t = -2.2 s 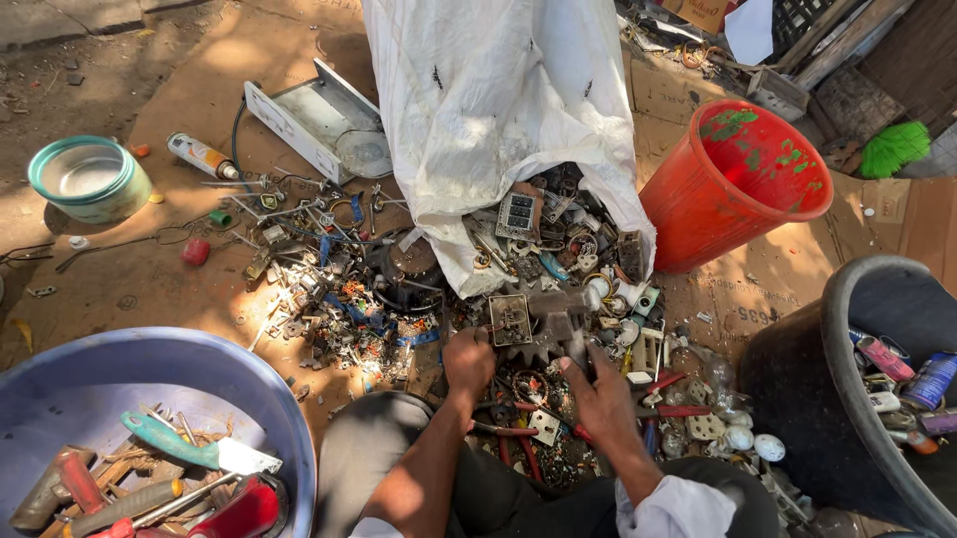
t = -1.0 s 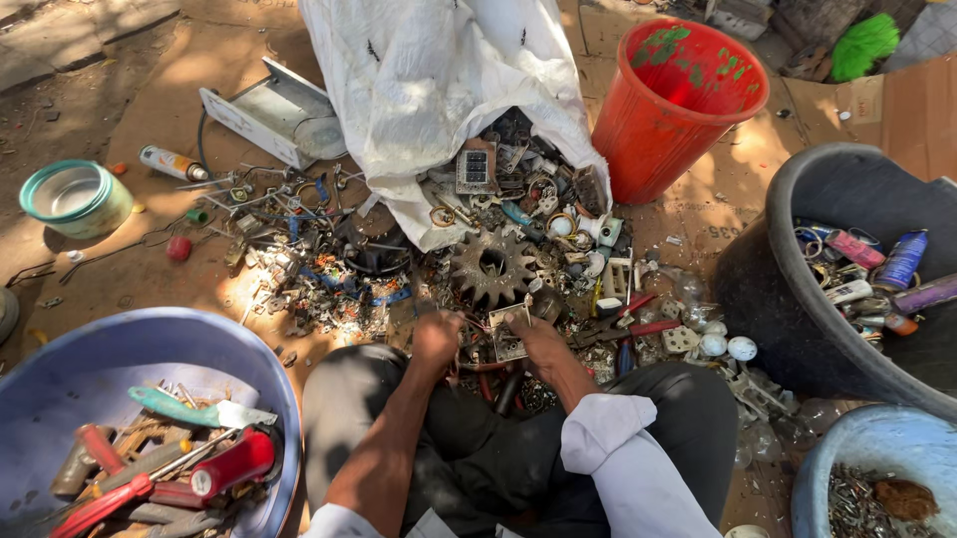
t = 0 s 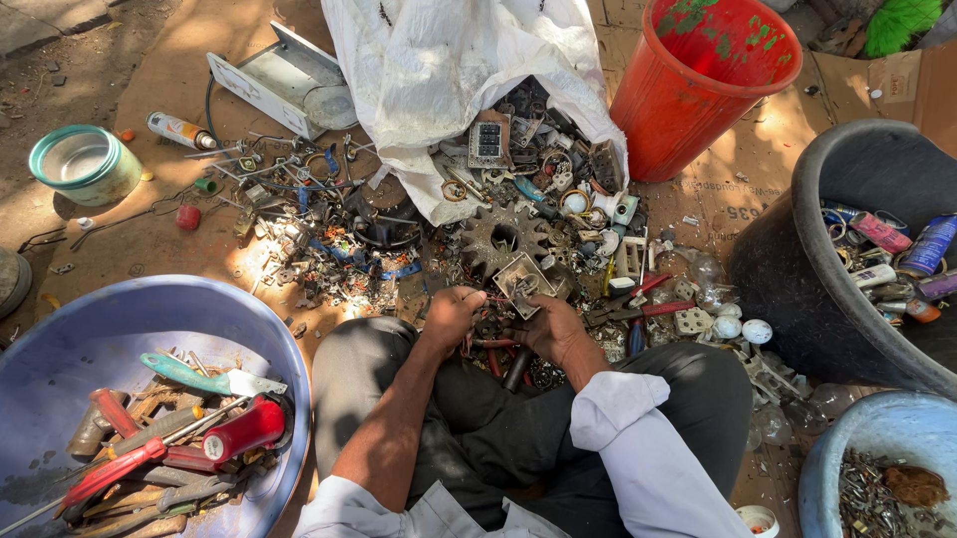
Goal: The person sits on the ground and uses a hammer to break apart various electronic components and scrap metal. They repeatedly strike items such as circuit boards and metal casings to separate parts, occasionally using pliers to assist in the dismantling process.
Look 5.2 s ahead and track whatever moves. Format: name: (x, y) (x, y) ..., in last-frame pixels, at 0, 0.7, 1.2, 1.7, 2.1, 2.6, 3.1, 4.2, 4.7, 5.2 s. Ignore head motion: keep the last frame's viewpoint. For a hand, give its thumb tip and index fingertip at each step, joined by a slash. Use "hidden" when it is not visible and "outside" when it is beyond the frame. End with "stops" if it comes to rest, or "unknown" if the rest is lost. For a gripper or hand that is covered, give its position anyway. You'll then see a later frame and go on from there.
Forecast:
metal hammer: (528, 347) (544, 310) (545, 307) (541, 325) (541, 325) (545, 315) (566, 277) (504, 236) (510, 234) (495, 223)
square beige switch box: (523, 284) (478, 249) (485, 258) (510, 270) (532, 281) (501, 262) stops
dark metal pliers: (478, 303) (444, 280) (452, 280) hidden hidden hidden hidden hidden hidden hidden
left hand: (483, 294)/(484, 302) (451, 275)/(461, 282) (453, 274)/(462, 282) (472, 279)/(481, 286) (485, 282)/(489, 292) (466, 272)/(469, 281) (462, 268)/(467, 274) (466, 270)/(468, 278) stops
right hand: (529, 297)/(518, 297) (511, 341)/(511, 333) (507, 345)/(506, 347) (717, 343)/(720, 339) (723, 371)/(747, 353) (531, 329)/(543, 336) (556, 293)/(572, 282) (531, 266)/(538, 237) (520, 272)/(531, 248) (527, 264)/(536, 246)

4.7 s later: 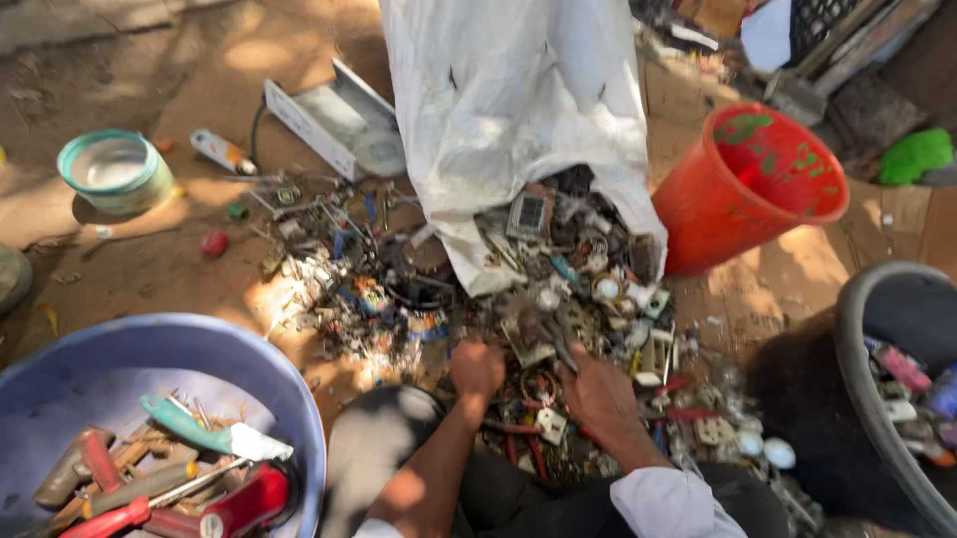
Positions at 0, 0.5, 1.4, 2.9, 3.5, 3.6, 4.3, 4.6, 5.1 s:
metal hammer: (556, 332) (545, 320) (562, 337) (538, 343) (530, 333) (550, 323) (547, 333) (595, 263) (570, 325)
square beige switch box: (526, 338) (521, 340) (515, 333) (510, 336) (510, 323) (513, 337) (517, 336) (518, 337) (517, 347)
right hand: (551, 362)/(563, 337) (561, 356)/(571, 337) (558, 370)/(572, 365) (550, 371)/(562, 359) (550, 361)/(564, 348) (554, 356)/(570, 352) (546, 341)/(561, 349) (591, 312)/(606, 319) (577, 353)/(586, 367)

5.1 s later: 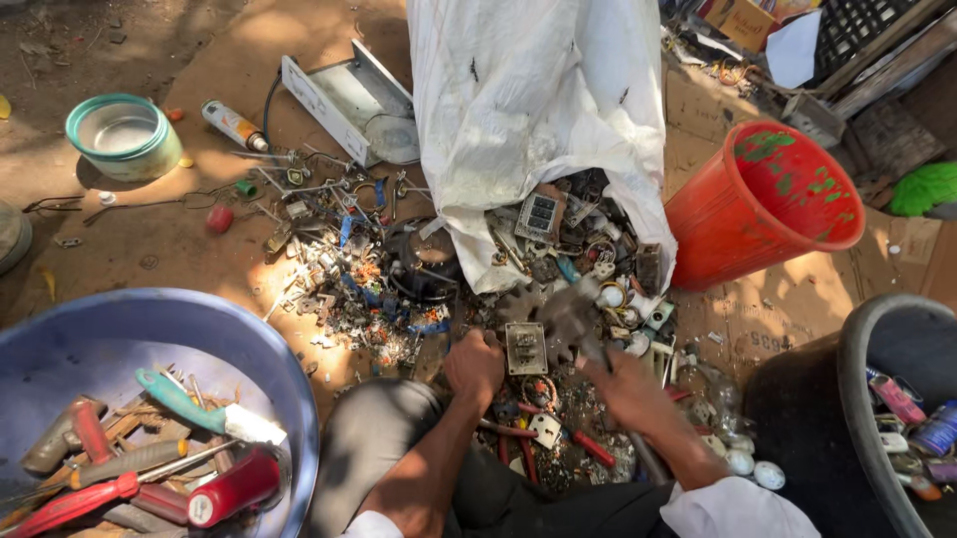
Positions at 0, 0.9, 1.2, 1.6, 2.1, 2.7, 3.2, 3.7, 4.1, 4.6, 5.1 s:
metal hammer: (583, 332) (626, 312) (556, 350) (586, 404) (605, 386) stops
square beige switch box: (525, 348) (523, 338) (516, 341) (530, 346) (558, 406) (552, 425) (559, 411) (547, 417) (552, 436) (556, 442) (562, 448)
dark metal pliers: hidden hidden hidden (494, 350) (525, 387) hidden hidden hidden hidden hidden hidden
left hand: (488, 334)/(481, 347) (490, 335)/(486, 344) (491, 326)/(483, 348) (492, 338)/(490, 339) (529, 389)/(519, 371) (542, 427)/(529, 425) (542, 439)/(541, 453) (556, 439)/(551, 458) (532, 417)/(534, 438) (540, 422)/(538, 442) (541, 416)/(546, 435)
right hand: (587, 361)/(595, 376) (583, 346)/(587, 350) (560, 369)/(563, 390) (575, 385)/(579, 397) (581, 382)/(555, 378) (562, 397)/(540, 400) (571, 394)/(559, 396) (564, 401)/(552, 392) (551, 405)/(536, 400) (573, 400)/(547, 398) (573, 405)/(553, 401)

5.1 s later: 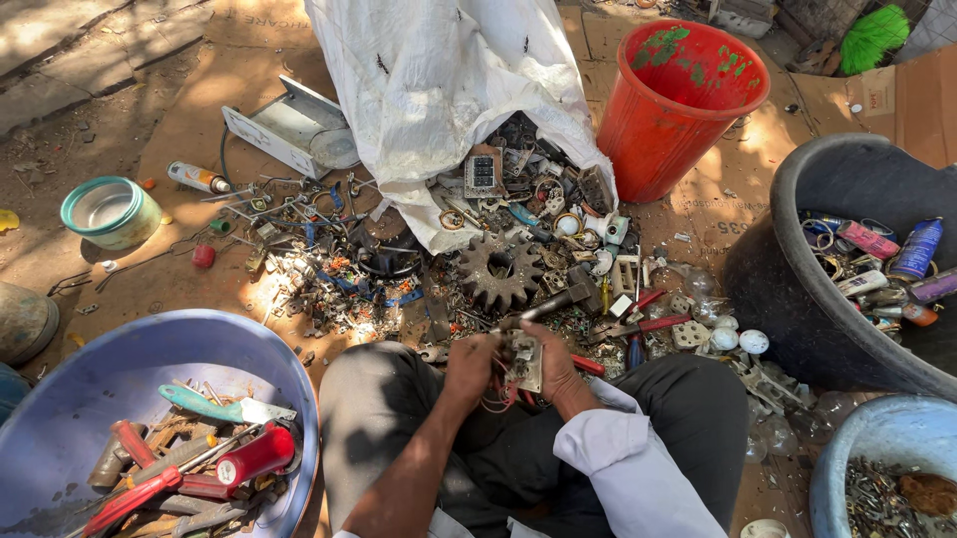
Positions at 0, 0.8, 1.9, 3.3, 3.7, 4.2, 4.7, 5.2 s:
metal hammer: (553, 302) (553, 302) (553, 302) (537, 311) (541, 307) (542, 311) (556, 279) (492, 274)
square beige switch box: (523, 362) (533, 345) (502, 342) (498, 295) (491, 293) (486, 291) (484, 285) (480, 283)
left hand: (497, 338)/(507, 354) (541, 362)/(530, 379) (472, 322)/(475, 335) (492, 299)/(498, 312) (465, 286)/(467, 304) (453, 283)/(453, 297) (448, 278)/(454, 293) (435, 274)/(443, 290)
right hand: (525, 322)/(508, 324) (542, 321)/(534, 319) (527, 309)/(510, 315) (537, 300)/(537, 302) (530, 328)/(545, 328) (546, 304)/(546, 317) (545, 297)/(555, 293) (515, 322)/(520, 311)

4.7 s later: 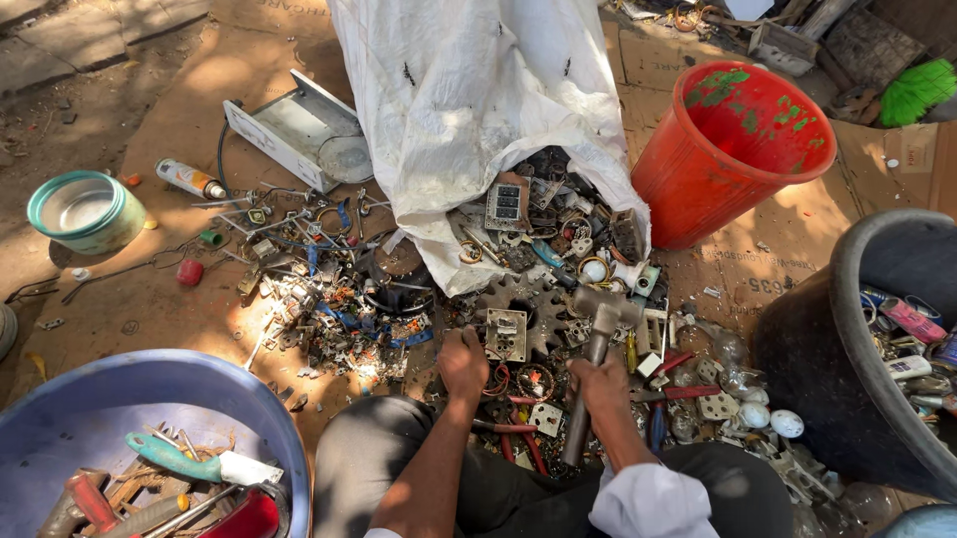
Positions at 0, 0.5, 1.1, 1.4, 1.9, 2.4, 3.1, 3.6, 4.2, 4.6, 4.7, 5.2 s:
metal hammer: (595, 351) (524, 336) (579, 397) (549, 408) (574, 391) stops
dark metal pliers: hidden hidden (472, 355) (480, 379) (477, 383) (525, 427) (539, 410) (528, 413) (518, 403) (422, 360) (434, 360) (481, 340)
left hand: (468, 326)/(472, 341) (454, 322)/(461, 338) (465, 338)/(470, 348) (477, 353)/(487, 366) (472, 363)/(483, 368) (518, 397)/(516, 410) (510, 391)/(511, 388) (539, 416)/(536, 400) (524, 400)/(520, 392) (428, 351)/(436, 354) (428, 345)/(435, 343) (490, 343)/(487, 342)
right hand: (575, 360)/(585, 355) (538, 382)/(544, 369) (574, 365)/(575, 374) (560, 378)/(576, 359) (570, 399)/(568, 387) (551, 407)/(533, 408) (567, 405)/(550, 386) (555, 397)/(541, 380) (538, 405)/(533, 390) (512, 378)/(519, 343) (503, 367)/(502, 333) (756, 515)/(758, 484)

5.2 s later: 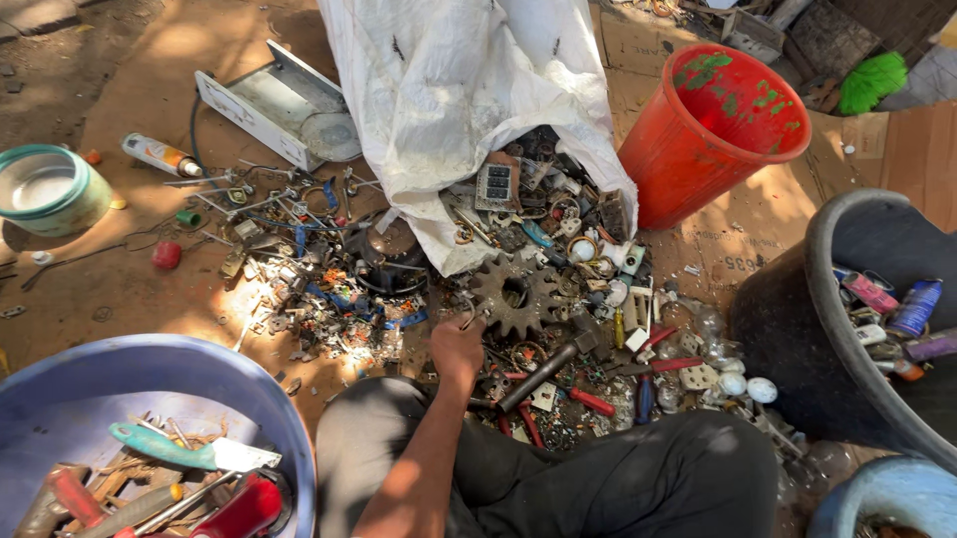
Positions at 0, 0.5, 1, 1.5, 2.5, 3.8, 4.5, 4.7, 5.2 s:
metal hammer: (550, 368) (543, 378) (574, 357) (537, 315) (536, 320) (542, 339) stops
dark metal pliers: (470, 321) (485, 320) (451, 308) (424, 296) (437, 303) (504, 370) (511, 387) (520, 400) (515, 407)
left hand: (479, 323)/(475, 323) (485, 324)/(485, 324) (463, 305)/(464, 305) (434, 291)/(431, 286) (448, 297)/(447, 296) (522, 370)/(523, 374) (520, 383)/(525, 391) (521, 386)/(524, 394) (513, 388)/(521, 397)
right hand: (732, 465)/(732, 438) (550, 369)/(572, 370) (570, 345)/(569, 350) (530, 357)/(546, 344) (532, 349)/(545, 339) (533, 376)/(532, 364) (542, 393)/(540, 384) stops

